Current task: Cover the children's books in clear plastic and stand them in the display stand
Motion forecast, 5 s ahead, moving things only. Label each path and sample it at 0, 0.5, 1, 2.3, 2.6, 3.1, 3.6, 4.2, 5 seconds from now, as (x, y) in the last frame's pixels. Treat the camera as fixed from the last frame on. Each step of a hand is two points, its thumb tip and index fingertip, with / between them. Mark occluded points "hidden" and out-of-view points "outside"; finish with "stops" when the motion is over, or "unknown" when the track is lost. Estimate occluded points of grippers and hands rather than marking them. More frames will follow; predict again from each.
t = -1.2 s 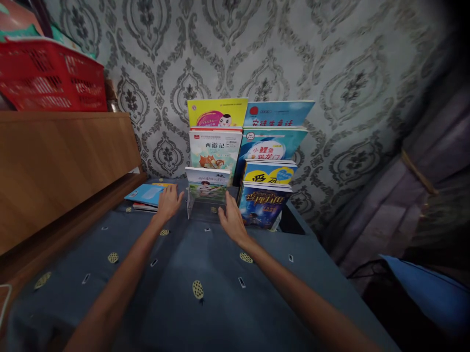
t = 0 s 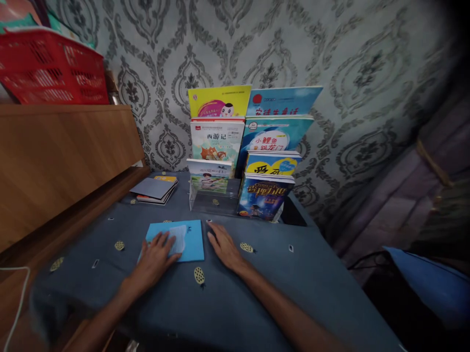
paperback with girl on cover and blue back: (173, 242) (174, 242) (190, 259) (204, 257) stops
left hand: (176, 254)/(177, 241) (170, 249)/(171, 234) (192, 242)/(198, 238) (187, 225)/(194, 222) (191, 225)/(194, 225) (200, 230)/(201, 227) (216, 252)/(222, 245) (223, 303)/(236, 300) (192, 235)/(199, 228)
right hand: (209, 235)/(205, 223) (197, 232)/(194, 221) (224, 289)/(213, 271) (205, 237)/(203, 225) (218, 241)/(215, 227) (219, 240)/(215, 228) (221, 236)/(217, 221) (218, 240)/(219, 223) (213, 261)/(212, 240)

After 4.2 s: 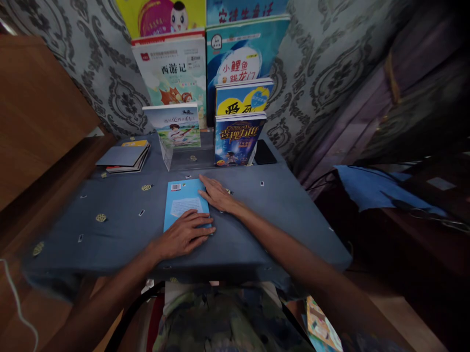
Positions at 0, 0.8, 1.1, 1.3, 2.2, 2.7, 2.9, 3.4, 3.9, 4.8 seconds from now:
paperback with girl on cover and blue back: (187, 207) (187, 207) (187, 207) (187, 207) (187, 207) (187, 207) (187, 207) (190, 239) (189, 259) (191, 208)
left hand: (207, 236)/(218, 232) (174, 193)/(179, 185) (174, 193)/(179, 185) (174, 193)/(180, 185) (168, 189)/(172, 180) (173, 192)/(175, 182) (173, 194)/(177, 185) (177, 217)/(185, 206) (177, 228)/(185, 219) (176, 195)/(177, 187)
right hand: (198, 191)/(198, 176) (196, 209)/(193, 192) (191, 245)/(180, 225) (173, 266)/(160, 243) (163, 225)/(157, 212) (191, 193)/(189, 181) (193, 194)/(191, 182) (209, 248)/(197, 213) (210, 263)/(196, 246) (219, 180)/(218, 188)

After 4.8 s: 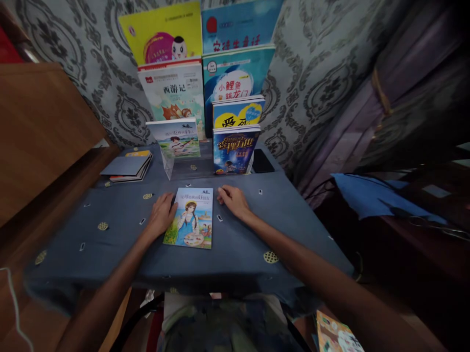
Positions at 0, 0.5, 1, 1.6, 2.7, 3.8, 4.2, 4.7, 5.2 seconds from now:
left hand: (176, 204)/(177, 196) (196, 195)/(199, 192) (214, 199)/(209, 192) (208, 193)/(206, 194) (199, 247)/(206, 232) (202, 245)/(207, 235) (190, 260)/(189, 231) (176, 226)/(175, 206) (178, 209)/(175, 195)
right hand: (218, 189)/(217, 197) (219, 190)/(213, 187) (220, 189)/(214, 186) (221, 189)/(216, 185) (212, 196)/(206, 192) (206, 243)/(202, 209) (206, 248)/(203, 208) (206, 247)/(203, 208) (202, 246)/(197, 207)

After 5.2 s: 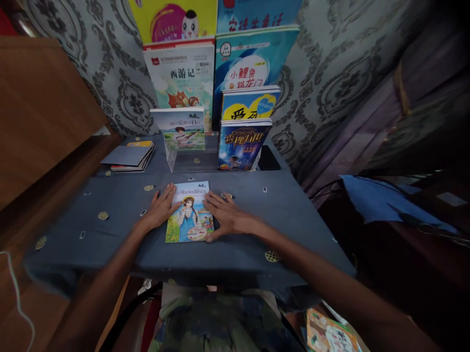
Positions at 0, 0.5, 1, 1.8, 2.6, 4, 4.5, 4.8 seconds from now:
paperback with girl on cover and blue back: (189, 211) (190, 212) (188, 212) (191, 191) (195, 181) (179, 111) (182, 129) (183, 130)
left hand: (179, 202)/(176, 188) (180, 202)/(176, 188) (179, 201)/(177, 191) (166, 167)/(177, 178) (178, 174)/(184, 175) (160, 107)/(159, 109) (166, 122)/(164, 121) (166, 125)/(165, 125)
right hand: (203, 241)/(199, 201) (194, 199)/(201, 184) (189, 233)/(193, 206) (201, 181)/(204, 171) (201, 186)/(208, 175) (200, 113)/(196, 108) (198, 127)/(198, 117) (199, 134)/(199, 124)

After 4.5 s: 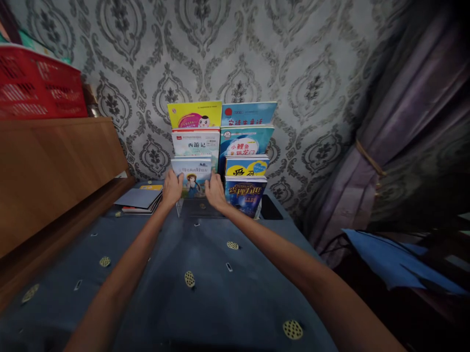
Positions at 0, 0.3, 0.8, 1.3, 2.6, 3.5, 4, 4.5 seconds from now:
left hand: (180, 174)/(178, 173) (181, 176)/(179, 175) (181, 176)/(179, 176) (179, 178)/(179, 178) (179, 170)/(178, 171) (179, 172)/(178, 173) (177, 174)/(177, 174) (174, 182)/(175, 179)
right hand: (206, 179)/(207, 171) (207, 185)/(207, 176) (207, 187)/(206, 177) stops

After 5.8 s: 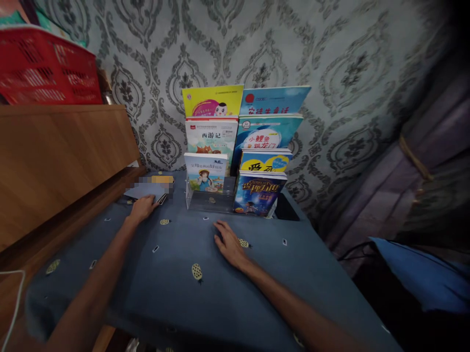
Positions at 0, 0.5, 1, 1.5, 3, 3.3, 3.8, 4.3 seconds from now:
thin plain grey booklet: (145, 192) (145, 197) (161, 230) (164, 237) (209, 257) stops
left hand: (157, 203)/(156, 201) (153, 208)/(154, 209) (161, 253)/(170, 246) (159, 250)/(154, 237) (202, 244)/(205, 235) (205, 243)/(206, 229) (222, 248)/(227, 235) (225, 275)/(237, 265)
right hand: (216, 236)/(210, 224) (216, 237)/(210, 226) (215, 237)/(209, 227) (211, 239)/(204, 231) (210, 244)/(213, 228) (220, 239)/(217, 227) (224, 231)/(218, 223) (221, 237)/(218, 225)

